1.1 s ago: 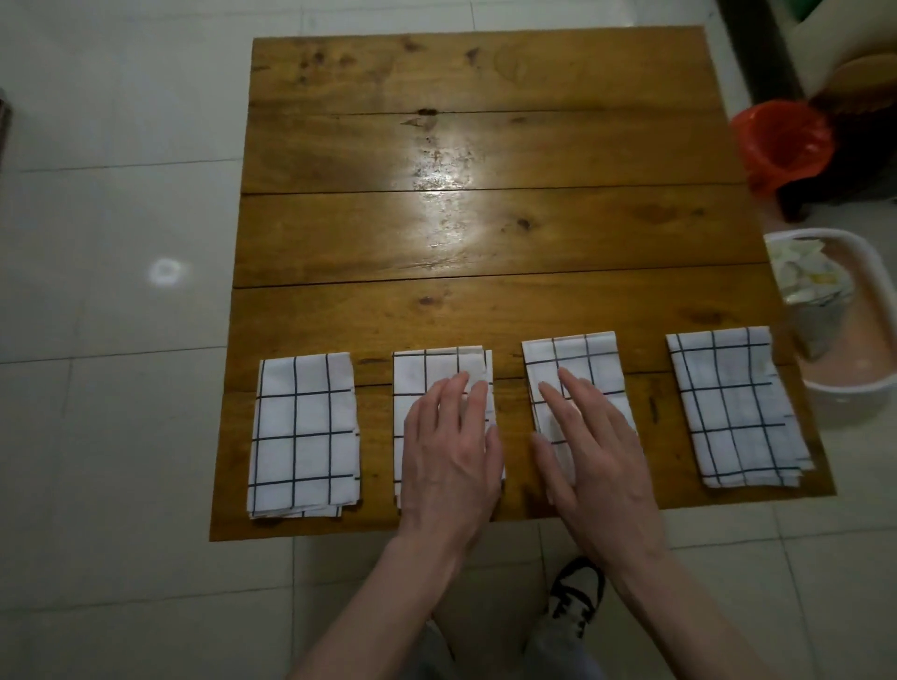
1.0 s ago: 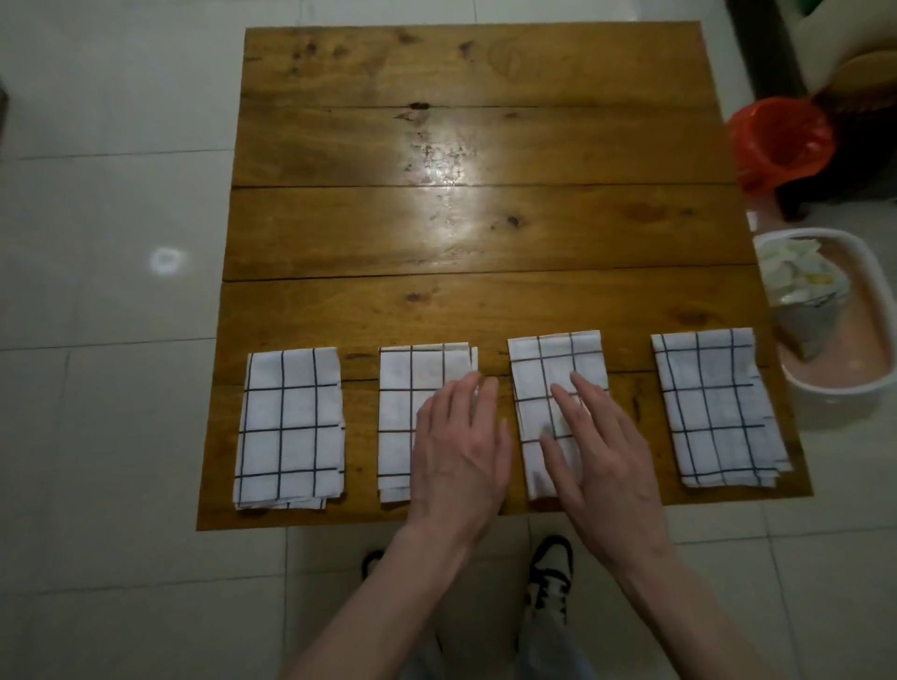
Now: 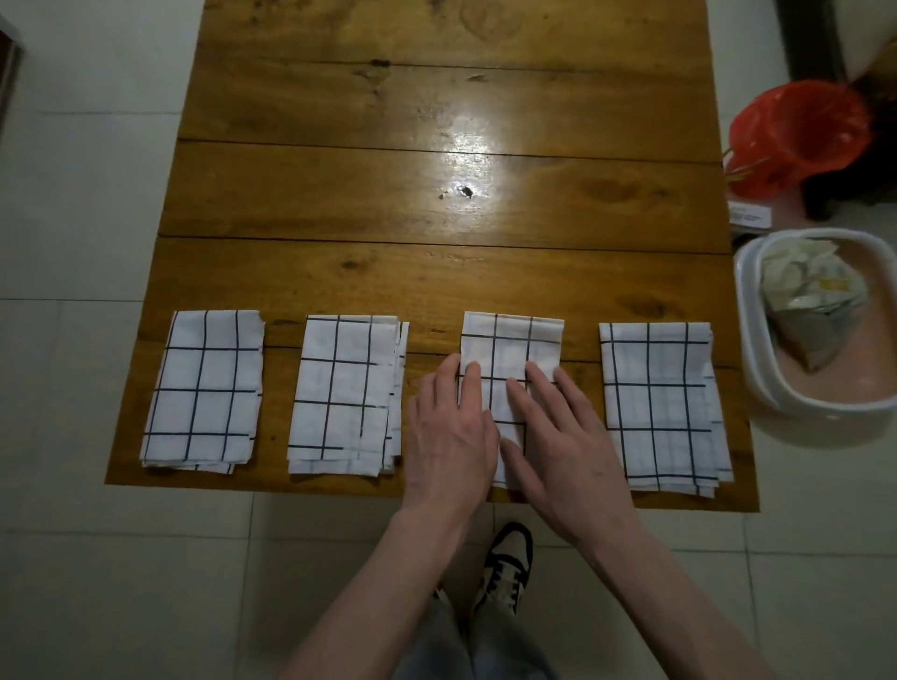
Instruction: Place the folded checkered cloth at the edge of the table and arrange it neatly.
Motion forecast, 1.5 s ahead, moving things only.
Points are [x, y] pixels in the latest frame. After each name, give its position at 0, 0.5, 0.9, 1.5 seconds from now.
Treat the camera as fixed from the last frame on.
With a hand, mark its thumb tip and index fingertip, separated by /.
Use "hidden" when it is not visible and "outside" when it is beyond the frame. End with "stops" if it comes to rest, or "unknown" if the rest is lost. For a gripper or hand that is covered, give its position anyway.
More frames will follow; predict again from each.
left hand: [480, 415]/[467, 368] [479, 428]/[457, 378] [530, 411]/[509, 355] [651, 416]/[629, 370]
right hand: [505, 439]/[519, 381] [496, 439]/[508, 380] [563, 423]/[580, 368] [696, 426]/[701, 373]

